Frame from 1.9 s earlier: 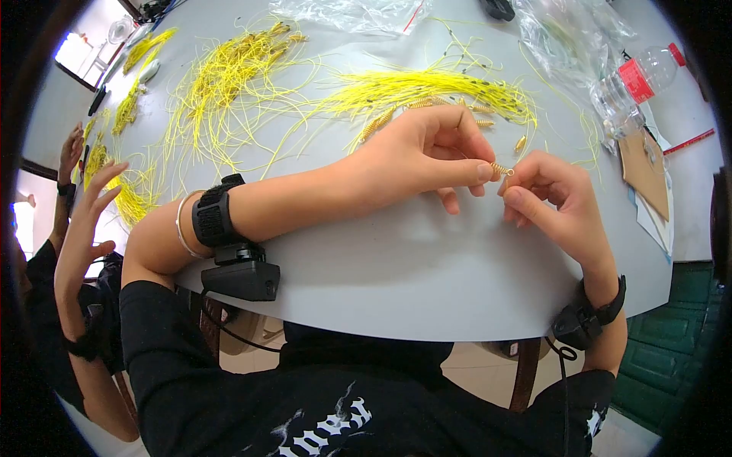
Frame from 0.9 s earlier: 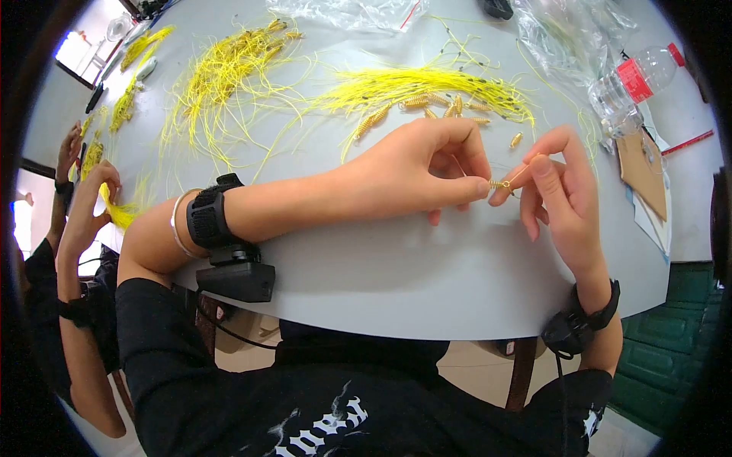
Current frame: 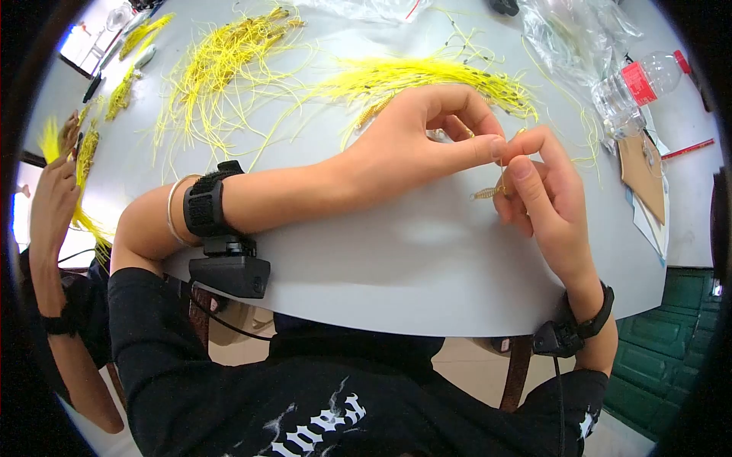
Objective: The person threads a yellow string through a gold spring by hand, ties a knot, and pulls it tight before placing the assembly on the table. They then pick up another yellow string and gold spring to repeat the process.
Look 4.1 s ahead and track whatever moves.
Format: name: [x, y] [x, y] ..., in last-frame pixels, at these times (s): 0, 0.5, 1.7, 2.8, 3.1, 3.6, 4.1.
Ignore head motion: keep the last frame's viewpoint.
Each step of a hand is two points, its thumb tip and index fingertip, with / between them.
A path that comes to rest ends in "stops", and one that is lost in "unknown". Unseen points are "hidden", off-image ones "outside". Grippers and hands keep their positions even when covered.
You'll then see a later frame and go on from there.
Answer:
gold spring: [486, 193] [491, 184] [519, 202] [507, 184] hidden hidden hidden
yellow string: [502, 167] [507, 162] [508, 172] [521, 147] [514, 155] [512, 154] [524, 176]
left hand: [504, 152]/[488, 146] [501, 135]/[488, 137] [491, 189]/[494, 179] [505, 196]/[532, 139] [498, 155]/[519, 107] [491, 150]/[517, 110] [498, 192]/[505, 175]
right hand: [513, 157]/[510, 163] [517, 163]/[521, 168] [526, 155]/[525, 158] [517, 177]/[520, 170] [525, 174]/[532, 158] [513, 186]/[518, 180] [540, 168]/[545, 161]

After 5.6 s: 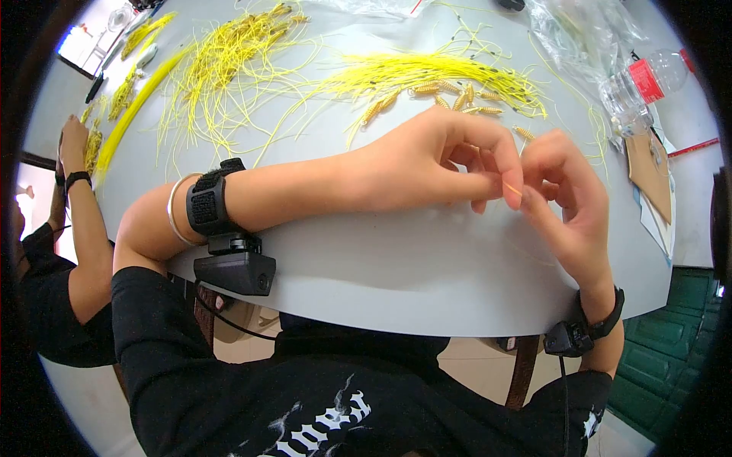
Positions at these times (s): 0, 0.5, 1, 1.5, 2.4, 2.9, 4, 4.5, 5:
yellow string: [514, 190] [516, 193] [521, 139] [517, 157] [526, 174] [490, 214] [523, 170] [520, 170] [521, 188]
left hand: [501, 196]/[505, 199] [498, 201]/[503, 203] [500, 155]/[492, 152] [505, 171]/[507, 163] [512, 193]/[517, 175] [504, 200]/[499, 209] [498, 198]/[491, 206] [506, 203]/[514, 161] [511, 237]/[493, 220]
right hand: [522, 178]/[528, 162] [524, 190]/[524, 173] [638, 125]/[608, 98] [530, 189]/[524, 163] [539, 175]/[550, 170] [528, 184]/[528, 178] [611, 130]/[574, 106] [613, 130]/[576, 104] [552, 181]/[572, 193]

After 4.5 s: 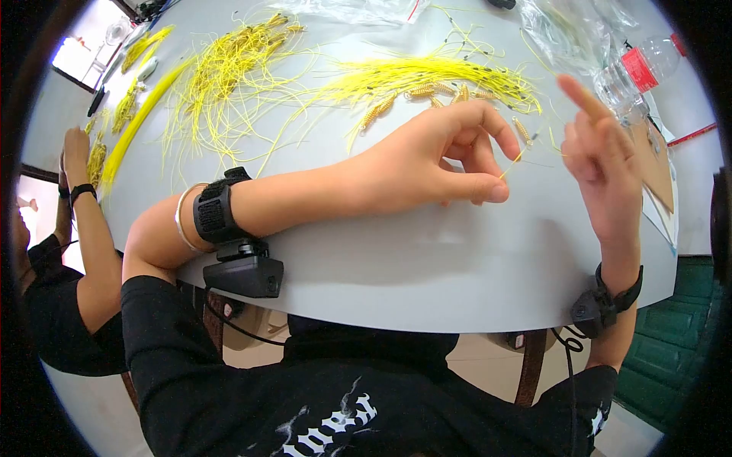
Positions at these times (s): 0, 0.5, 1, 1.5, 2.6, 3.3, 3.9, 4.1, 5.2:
gold spring: hidden hidden hidden hidden [510, 190] [482, 272] [483, 266] [489, 263] [495, 139]
yellow string: [512, 165] [515, 183] [495, 185] [547, 152] [511, 174] [506, 185] [522, 191] [522, 188] hidden
yellow string: hidden hidden hidden hidden hidden hidden [530, 103] [520, 108] [540, 134]
left hand: [500, 198]/[507, 157] [506, 230]/[489, 215] [509, 208]/[471, 216] [517, 168]/[476, 190] [506, 201]/[489, 165] [478, 277]/[484, 272] [478, 277]/[499, 269] [481, 270]/[501, 265] [497, 155]/[485, 136]
right hand: [602, 119]/[565, 97] [545, 174]/[567, 185] [524, 196]/[548, 203] [580, 152]/[606, 173] [514, 171]/[527, 175] [567, 97]/[564, 93] [547, 107]/[537, 98] [539, 112]/[533, 107] [569, 110]/[561, 131]

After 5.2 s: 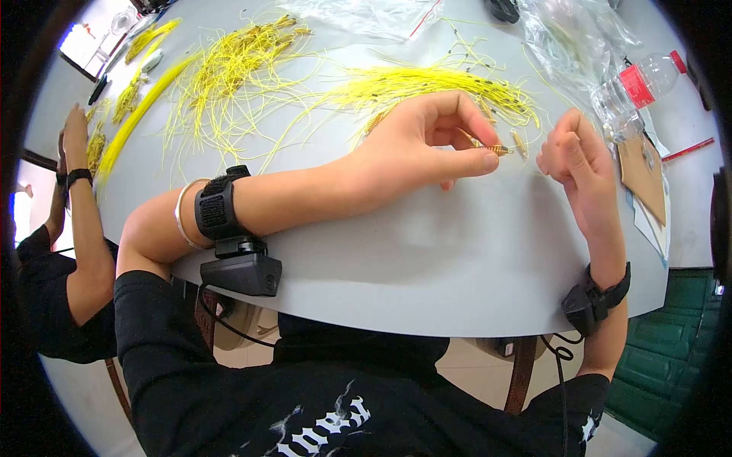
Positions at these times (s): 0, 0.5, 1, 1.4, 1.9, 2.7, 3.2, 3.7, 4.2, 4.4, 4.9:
gold spring: [495, 150] [500, 158] [501, 163] [502, 163] [503, 168] [496, 184] [499, 200] [510, 184] [495, 175] [488, 182] [508, 189]
yellow string: [538, 146] [504, 183] [518, 160] [515, 164] [509, 169] [502, 173] [506, 175] [511, 178] [505, 165] [498, 166] [521, 168]
left hand: [496, 165]/[486, 146] [502, 162]/[502, 149] [498, 172]/[491, 156] [500, 174]/[492, 157] [498, 178]/[490, 163] [490, 171]/[486, 158] [500, 176]/[491, 164] [491, 189]/[482, 181] [489, 122]/[492, 133] [487, 112]/[494, 111] [510, 165]/[509, 149]
right hand: [566, 125]/[558, 145] [528, 163]/[531, 148] [536, 145]/[538, 140] [529, 149]/[530, 147] [513, 173]/[511, 163] [513, 175]/[509, 175] [508, 184]/[511, 185] [521, 170]/[523, 177] [517, 180]/[512, 183] [510, 191]/[508, 196] [532, 160]/[536, 164]

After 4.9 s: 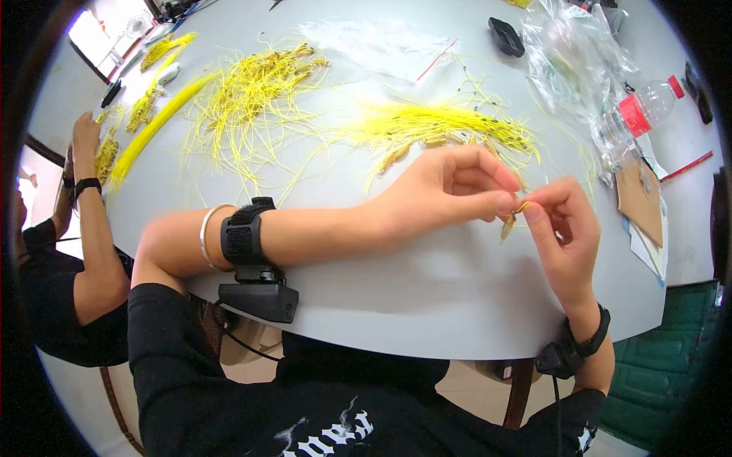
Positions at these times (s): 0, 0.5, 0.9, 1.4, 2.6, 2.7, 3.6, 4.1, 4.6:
gold spring: [507, 227] [486, 222] hidden hidden [499, 224] [496, 213] hidden hidden hidden
yellow string: [519, 208] [505, 195] [496, 176] [495, 171] [490, 203] [494, 201] [480, 223] [487, 233] [483, 234]
tangled pile of yellow strings with springs: [258, 91] [258, 91] [258, 91] [258, 91] [258, 91] [258, 91] [258, 91] [280, 67] [384, 7]
left hand: [509, 207]/[510, 191] [502, 204]/[498, 189] [488, 188]/[480, 164] [491, 181]/[487, 159] [478, 193]/[484, 171] [449, 160]/[457, 125] [261, 119]/[254, 82] [280, 90]/[286, 56] outside
right hand: [530, 200]/[533, 203] [512, 191]/[521, 193] [505, 171]/[499, 176] [500, 177]/[498, 180] [502, 186]/[500, 194] [499, 187]/[499, 195] [471, 230]/[474, 232] [474, 241]/[478, 240] [471, 245]/[476, 243]

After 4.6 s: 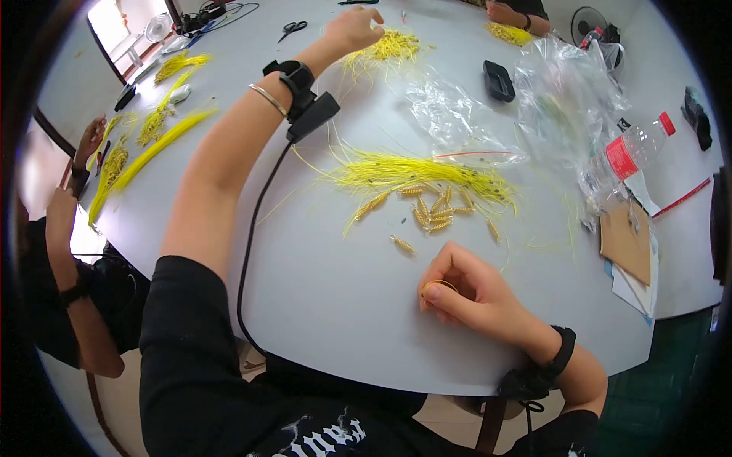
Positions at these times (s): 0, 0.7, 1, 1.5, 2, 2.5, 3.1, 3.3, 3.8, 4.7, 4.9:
gold spring: hidden hidden hidden hidden hidden [430, 259] [434, 255] [436, 254] [439, 250] [432, 242] [430, 241]
yellow string: [441, 283] [439, 287] [437, 284] [434, 268] [438, 250] [420, 233] [426, 243] [426, 244] [437, 229] [430, 233] [427, 233]
tangled pile of yellow strings with springs: [383, 49] [401, 40] [381, 39] stops
left hand: [379, 28]/[377, 21] [402, 30]/[401, 26] [417, 62]/[433, 65] outside [363, 440]/[437, 414] [400, 234]/[412, 214] [344, 138]/[359, 107] [375, 142]/[386, 113] [405, 194]/[419, 188] [417, 241]/[415, 224] [414, 233]/[412, 224]
right hand: [428, 293]/[436, 291] [425, 296]/[433, 294] [423, 293]/[431, 293] [423, 276]/[432, 275] [421, 248]/[430, 257] [428, 225]/[431, 236] [416, 244]/[423, 249] [415, 244]/[422, 249] [449, 220]/[443, 230] [438, 232]/[430, 235] [441, 228]/[430, 231]

